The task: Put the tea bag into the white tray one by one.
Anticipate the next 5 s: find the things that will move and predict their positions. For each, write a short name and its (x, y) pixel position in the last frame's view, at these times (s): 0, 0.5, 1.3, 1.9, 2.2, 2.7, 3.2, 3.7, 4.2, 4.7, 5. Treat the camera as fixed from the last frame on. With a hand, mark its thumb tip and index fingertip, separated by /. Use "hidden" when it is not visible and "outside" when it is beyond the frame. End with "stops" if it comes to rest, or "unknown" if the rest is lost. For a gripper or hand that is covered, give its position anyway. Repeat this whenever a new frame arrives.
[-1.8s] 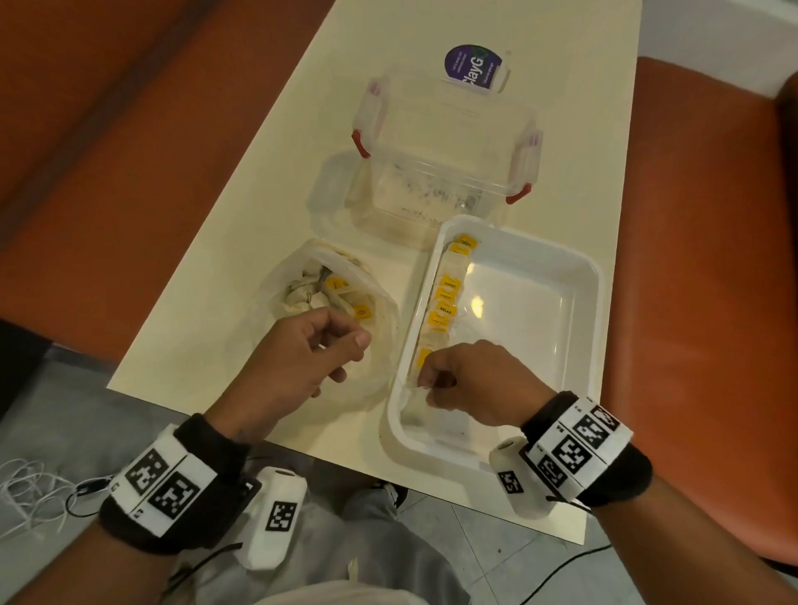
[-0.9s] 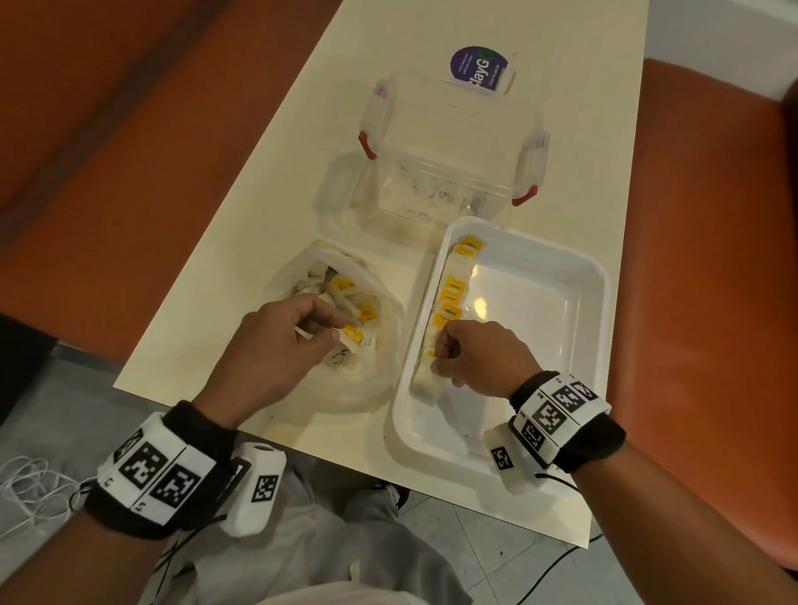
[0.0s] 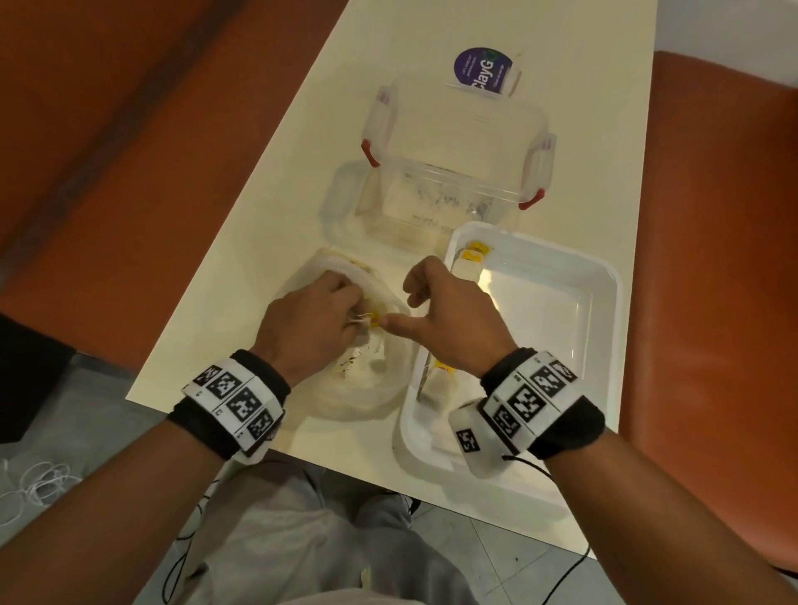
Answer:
tea bag with yellow tag: hidden hidden (411, 331) (470, 336) (489, 318) (478, 364) (431, 425) (429, 409) stops
tea bag without tag: hidden hidden hidden hidden hidden hidden hidden hidden hidden (435, 351) (463, 330)
tea bag with yellow tag: hidden hidden hidden (435, 332) (437, 367) (404, 411) (337, 405) (339, 401) (361, 394) (404, 366) (430, 351)
left hand: (363, 320)/(357, 308) (372, 325)/(362, 318) (408, 313)/(411, 293) (441, 281)/(489, 293) (470, 315)/(478, 314) (450, 369)/(451, 359) (370, 355)/(374, 359) (367, 348)/(373, 358) (366, 341)/(379, 354) (402, 358)/(427, 320) (427, 347)/(448, 295)
right hand: (379, 317)/(409, 292) (422, 310)/(422, 304) (424, 299)/(429, 311) (491, 296)/(492, 305) (519, 305)/(516, 310) (493, 353)/(501, 351) (433, 410)/(436, 407) (443, 387)/(442, 387) (444, 397)/(457, 392) (457, 344)/(472, 350) (451, 343)/(480, 314)

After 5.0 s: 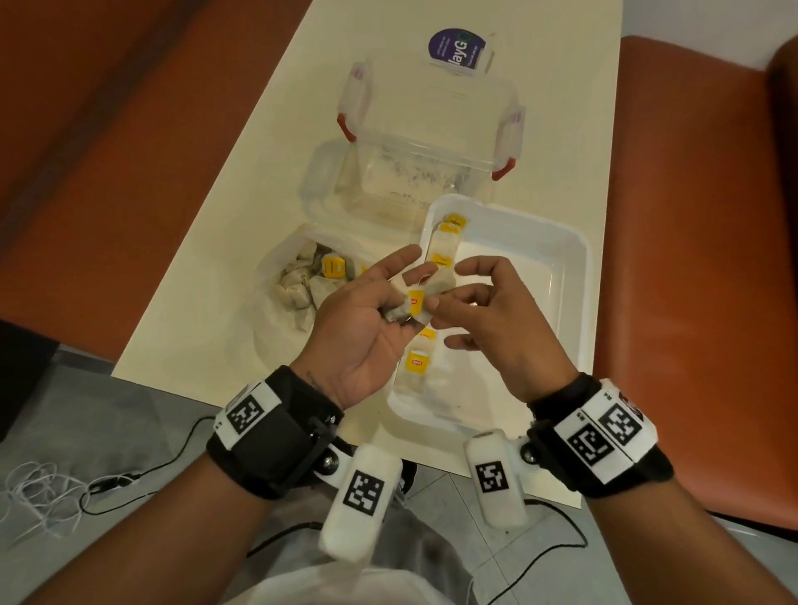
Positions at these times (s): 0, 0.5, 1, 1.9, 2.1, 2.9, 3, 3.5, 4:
tea bag without tag: (436, 286) (452, 274) (470, 262) (457, 252) (454, 253) (491, 228) (486, 218) (484, 221) (474, 222)
tea bag with yellow tag: (407, 308) (407, 298) (424, 303) hidden hidden hidden hidden (378, 292) (373, 292)
left hand: (403, 304)/(422, 255) (408, 307)/(423, 250) (438, 293)/(453, 270) (443, 252)/(442, 257) (440, 259)/(437, 258) (483, 247)/(483, 249) (483, 235)/(478, 242) (389, 259)/(404, 253) (376, 291)/(398, 252)
right hand: (425, 297)/(452, 271) (449, 283)/(456, 276) (471, 269)/(461, 253) (463, 265)/(458, 260) (466, 261)/(461, 252) (488, 221)/(499, 200) (490, 221)/(494, 211) (490, 227)/(489, 229) (488, 223)/(488, 224)

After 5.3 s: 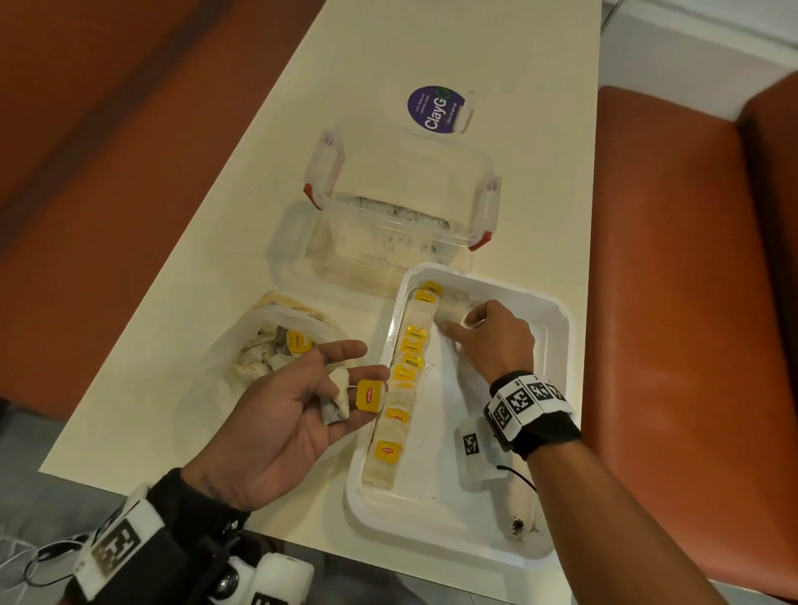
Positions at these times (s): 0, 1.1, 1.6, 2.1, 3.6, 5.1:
tea bag with yellow tag: (343, 395) (426, 357) (438, 342) (445, 308) (451, 312) (451, 311)
left hand: (342, 387)/(369, 351) (432, 345)/(442, 309) (450, 304)/(452, 285) (449, 311)/(442, 288) (288, 369)/(292, 349) (297, 362)/(309, 330)
right hand: (442, 319)/(468, 324) (469, 322)/(475, 333) (446, 352)/(459, 342) (456, 313)/(467, 316) (451, 308)/(471, 317) (334, 361)/(348, 341)

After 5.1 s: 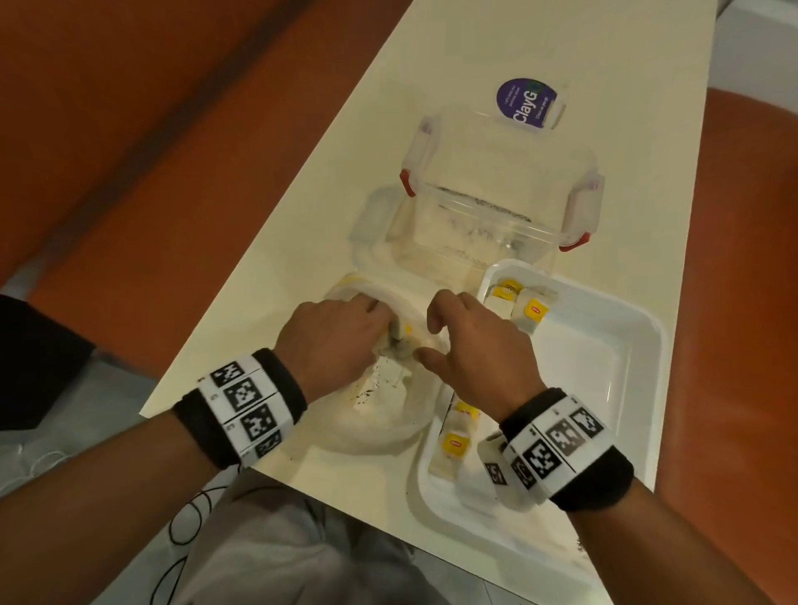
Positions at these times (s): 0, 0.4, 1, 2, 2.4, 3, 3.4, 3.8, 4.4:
tea bag without tag: hidden hidden hidden (376, 346) (400, 381) (443, 336) (470, 340) (516, 376) (527, 329)
bunch of tea bags: hidden hidden (373, 343) (356, 341) (379, 373) (398, 378) (410, 351) (474, 340) (431, 362)
left hand: (376, 344)/(389, 314) (392, 339)/(388, 334) (378, 335)/(394, 317) (380, 326)/(370, 313) (402, 341)/(411, 321) (427, 345)/(441, 321) (458, 329)/(460, 324) (518, 383)/(503, 371) (484, 358)/(477, 369)
right hand: (416, 347)/(433, 329) (439, 336)/(445, 338) (437, 334)/(454, 338) (417, 351)/(430, 317) (419, 370)/(410, 355) (461, 324)/(461, 321) (486, 326)/(481, 313) (516, 382)/(521, 372) (527, 337)/(532, 330)

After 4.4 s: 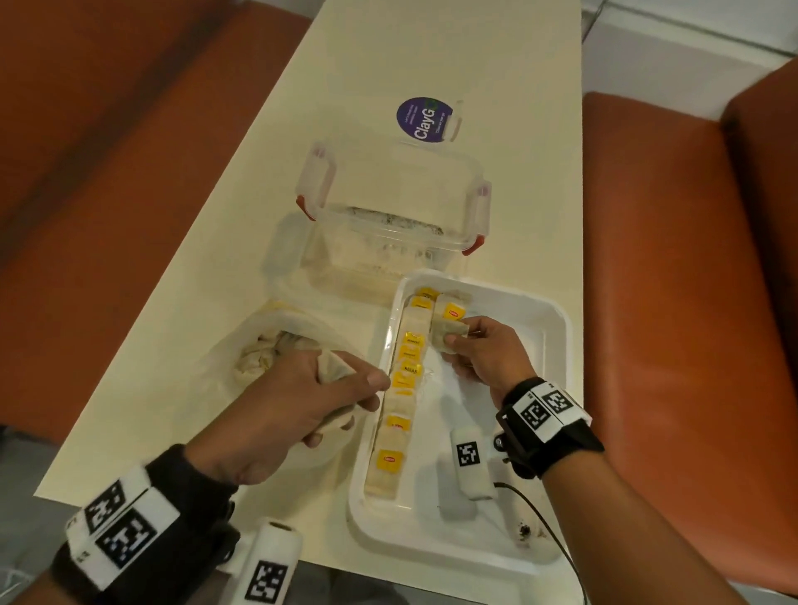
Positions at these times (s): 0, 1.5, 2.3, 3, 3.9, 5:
tea bag without tag: (448, 333) hidden hidden hidden hidden (441, 351)
tea bag with yellow tag: hidden (413, 347) (432, 347) (454, 339) (456, 336) (447, 337)
bunch of tea bags: (334, 384) (409, 366) (419, 375) (414, 371) hidden (364, 373)
left hand: (382, 372)/(385, 383) (410, 310)/(433, 310) (431, 311)/(454, 341) (448, 341)/(454, 323) (462, 352)/(453, 349) (413, 359)/(398, 359)
right hand: (449, 341)/(452, 334) (443, 317)/(452, 328) (443, 337)/(447, 332) (459, 333)/(460, 311) (461, 329)/(461, 329) (448, 337)/(469, 324)

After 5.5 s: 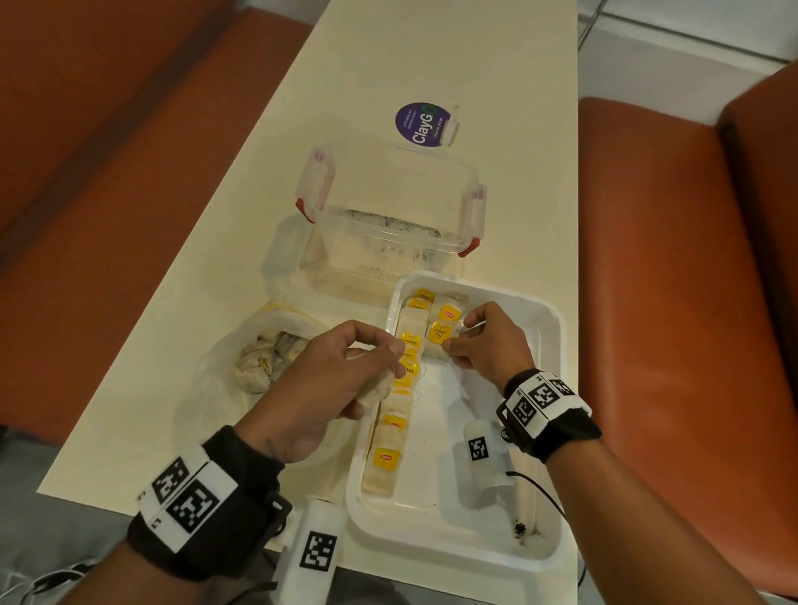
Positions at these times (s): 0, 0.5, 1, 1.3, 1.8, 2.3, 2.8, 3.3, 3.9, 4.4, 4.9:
tea bag without tag: hidden (392, 360) (422, 381) (428, 393) (455, 368) (443, 366) (447, 394) (455, 357) (436, 357) (437, 353) (436, 360)
bunch of tea bags: (372, 380) (383, 367) (409, 389) (412, 404) (415, 402) (411, 413) (406, 425) (383, 416) (359, 406) (363, 384) (402, 409)
left hand: (400, 339)/(395, 343) (389, 358)/(403, 328) (421, 379)/(440, 356) (433, 386)/(452, 374) (451, 369)/(463, 361) (446, 374)/(444, 372) (455, 367)/(467, 390) (457, 382)/(446, 370) (375, 416)/(385, 381) (380, 386)/(379, 353) (403, 397)/(416, 366)
right hand: (445, 347)/(465, 328) (450, 338)/(461, 336) (438, 401)/(427, 359) (446, 382)/(448, 379) (460, 352)/(462, 352) (456, 364)/(453, 354) (471, 381)/(457, 382) (461, 359)/(462, 363) (440, 354)/(451, 357) (441, 338)/(450, 332) (423, 415)/(417, 396)

